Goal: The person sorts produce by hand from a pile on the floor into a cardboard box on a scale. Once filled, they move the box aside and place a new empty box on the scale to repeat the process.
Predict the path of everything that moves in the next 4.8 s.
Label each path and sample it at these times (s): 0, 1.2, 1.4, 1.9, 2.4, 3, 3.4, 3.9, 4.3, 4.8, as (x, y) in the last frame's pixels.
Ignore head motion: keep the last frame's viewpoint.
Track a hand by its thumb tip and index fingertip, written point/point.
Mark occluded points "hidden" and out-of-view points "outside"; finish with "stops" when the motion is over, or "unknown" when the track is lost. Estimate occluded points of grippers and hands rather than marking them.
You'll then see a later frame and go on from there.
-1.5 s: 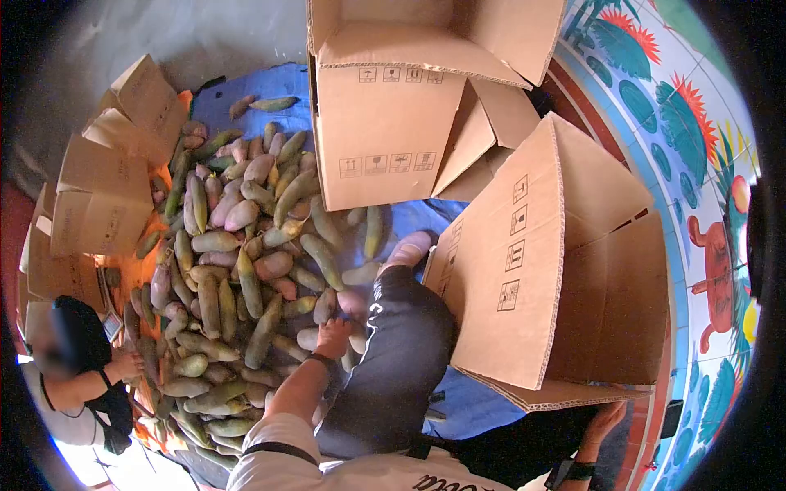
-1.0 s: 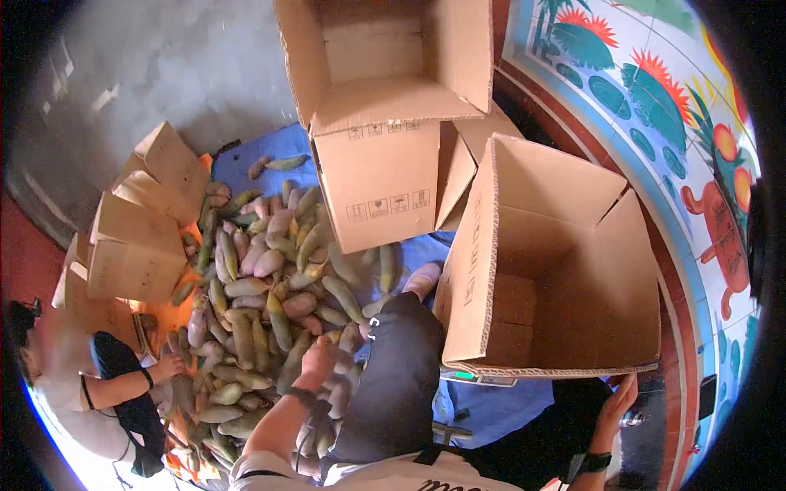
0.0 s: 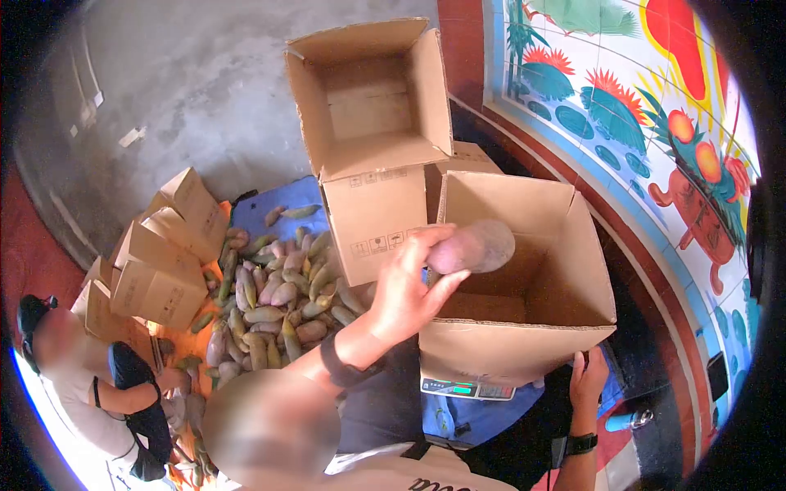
oblong pink-green fruit: (472, 249) (471, 268) hidden hidden hidden hidden hidden hidden hidden hidden
oblong pinkish-brown fruit: hidden hidden hidden (342, 412) (342, 412) (344, 409) (346, 408) (345, 358) (350, 267) (434, 266)
left hand: (462, 271)/(445, 229) (482, 274)/(484, 267) (446, 263)/(452, 257) (323, 347)/(320, 343) (336, 407)/(325, 399) (352, 407)/(347, 402) (352, 417)/(351, 412) (346, 365)/(337, 355) (361, 294)/(337, 265) (445, 299)/(430, 258)
right hand: (578, 354)/(584, 348) (579, 353)/(584, 340) (580, 353)/(585, 339) (586, 357)/(591, 340) (594, 353)/(599, 342) (593, 355)/(598, 348) (593, 358)/(598, 345) (586, 355)/(591, 342) stops

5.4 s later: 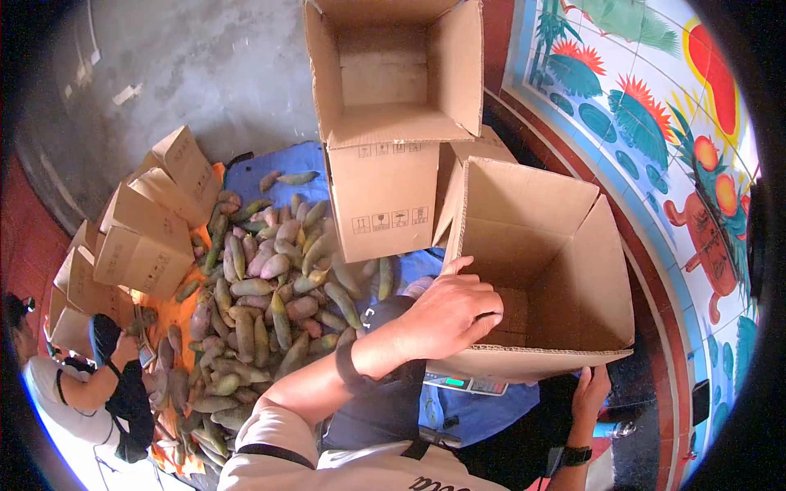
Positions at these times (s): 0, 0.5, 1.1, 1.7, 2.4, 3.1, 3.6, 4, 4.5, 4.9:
plump pink fruit: (368, 337) (368, 337) (368, 337) (368, 337) (368, 337) (368, 337) (368, 337) (367, 336) (365, 335) (347, 346)
left hand: (493, 325)/(491, 314) (498, 319)/(497, 310) (500, 319)/(500, 310) (498, 316)/(499, 308) (455, 290)/(451, 268) (353, 326)/(350, 325) (366, 351)/(373, 335) (370, 340)/(371, 335) (368, 348)/(367, 332) (336, 365)/(338, 358)
right hand: (585, 367)/(594, 355) (587, 366)/(595, 352) (589, 369)/(596, 354) (589, 367)/(597, 353) (589, 367)/(593, 356) (597, 374)/(600, 365) (602, 379)/(608, 373) (595, 387)/(604, 379) (592, 382)/(599, 378) (583, 374)/(593, 365)

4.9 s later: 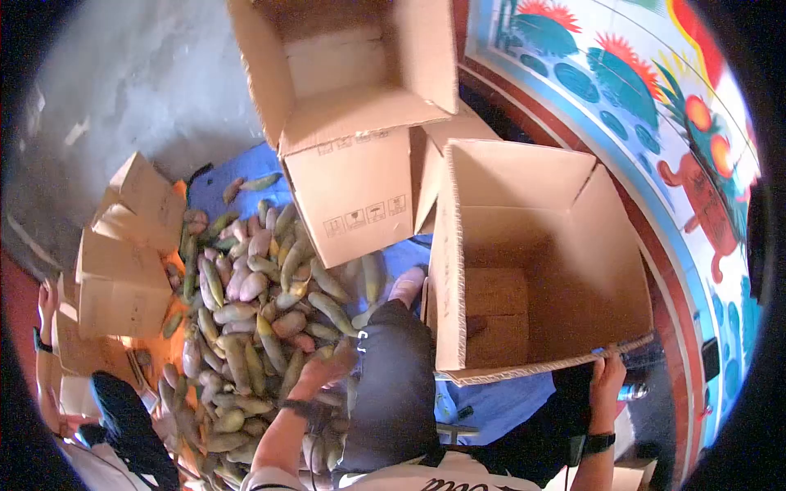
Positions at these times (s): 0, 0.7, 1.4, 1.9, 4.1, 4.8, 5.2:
open cardboard box: (534, 260) (534, 260) (534, 260) (534, 260) (534, 260) (534, 260) (518, 272)
plump pink fruit: (344, 355) (432, 262) (458, 303) (466, 297) stops
left hand: (337, 377)/(338, 369) (462, 352)/(446, 285) (505, 331)/(512, 298) (496, 311)/(503, 279) unknown

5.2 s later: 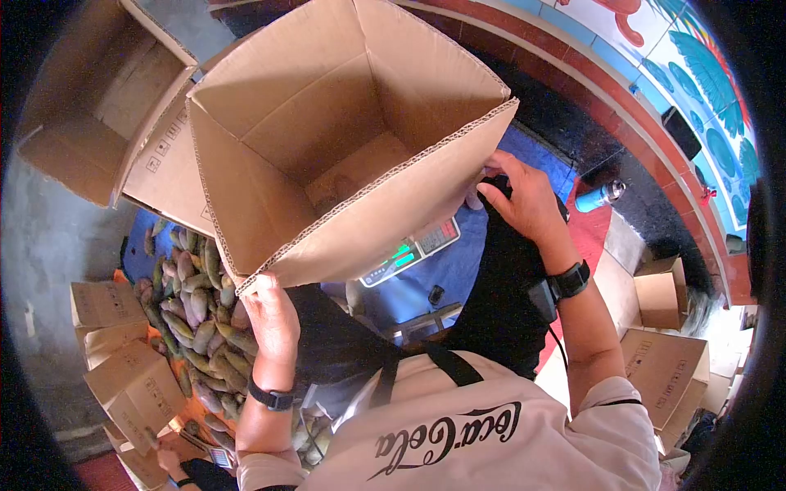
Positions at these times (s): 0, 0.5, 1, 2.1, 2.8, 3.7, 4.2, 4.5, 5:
open cardboard box: (344, 141) (352, 140) (355, 135) (368, 114) stops
long green fruit with yellow tip: hidden hidden hidden hidden hidden (330, 350) (244, 331) (161, 276) (261, 211)
left hand: (253, 275)/(244, 239) (232, 242)/(240, 207) (238, 233)/(246, 199) (282, 328)/(280, 325) (333, 334)/(322, 319) (335, 351)/(329, 350) (253, 329)/(246, 337) (166, 329)/(156, 319) (267, 235)/(229, 215)
right hand: (482, 188)/(488, 154) (482, 188)/(489, 155) (478, 179)/(485, 141) (514, 169)/(511, 151) (547, 178)/(550, 167) (520, 173)/(522, 160) stops

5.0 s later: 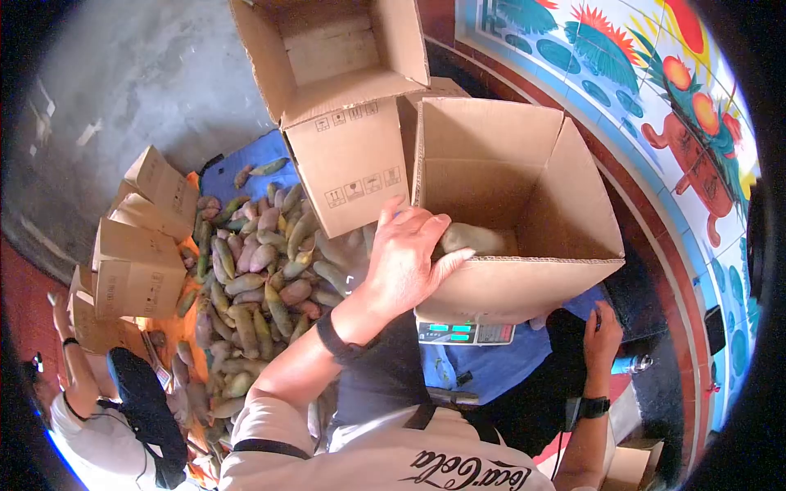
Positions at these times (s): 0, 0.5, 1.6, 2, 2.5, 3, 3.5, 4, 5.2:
oblong pale brownish fruit: hidden hidden hidden (371, 359) (338, 312) (362, 212) (451, 246) hidden hidden
left hand: (464, 257)/(445, 225) (396, 251)/(388, 223) (376, 341)/(377, 329) (379, 353)/(367, 343) (335, 324)/(329, 313) (351, 236)/(331, 203) (455, 251)/(455, 226) (424, 261)/(420, 231) (366, 359)/(368, 346)
right hand: (594, 312)/(599, 302) (593, 313)/(596, 303) (594, 322)/(599, 318) (589, 319)/(593, 315) (588, 311)/(589, 304) (591, 314)/(594, 307) (591, 314)/(594, 308) (591, 314)/(593, 309) (600, 326)/(602, 323)

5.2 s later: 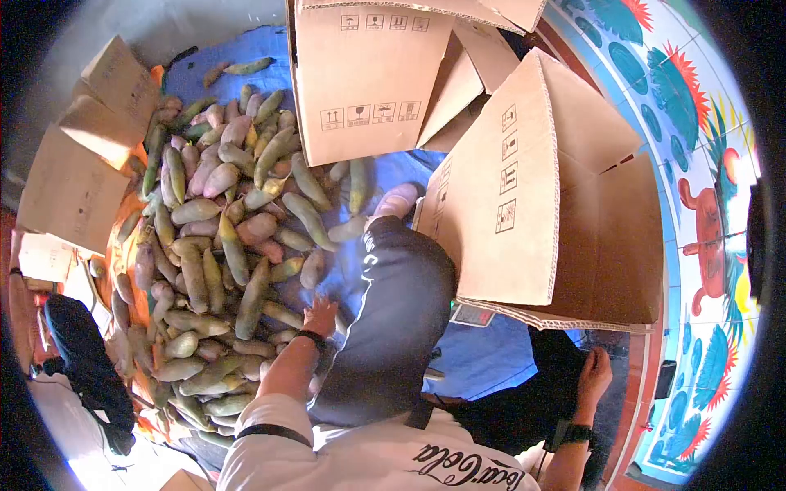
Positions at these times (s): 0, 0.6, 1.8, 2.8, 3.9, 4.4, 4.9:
long olive-green fruit: (194, 279) (194, 279) (194, 279) (194, 279) (193, 276) (217, 191) (593, 236)
left hand: (332, 319)/(334, 303) (320, 330)/(317, 326) (274, 334)/(261, 325) (242, 318)/(239, 313) (213, 316)/(208, 310) (156, 225)/(148, 213) (622, 296)/(649, 237)
right hand: (593, 353)/(595, 350) (594, 348)/(595, 345) (593, 334)/(595, 331) unknown

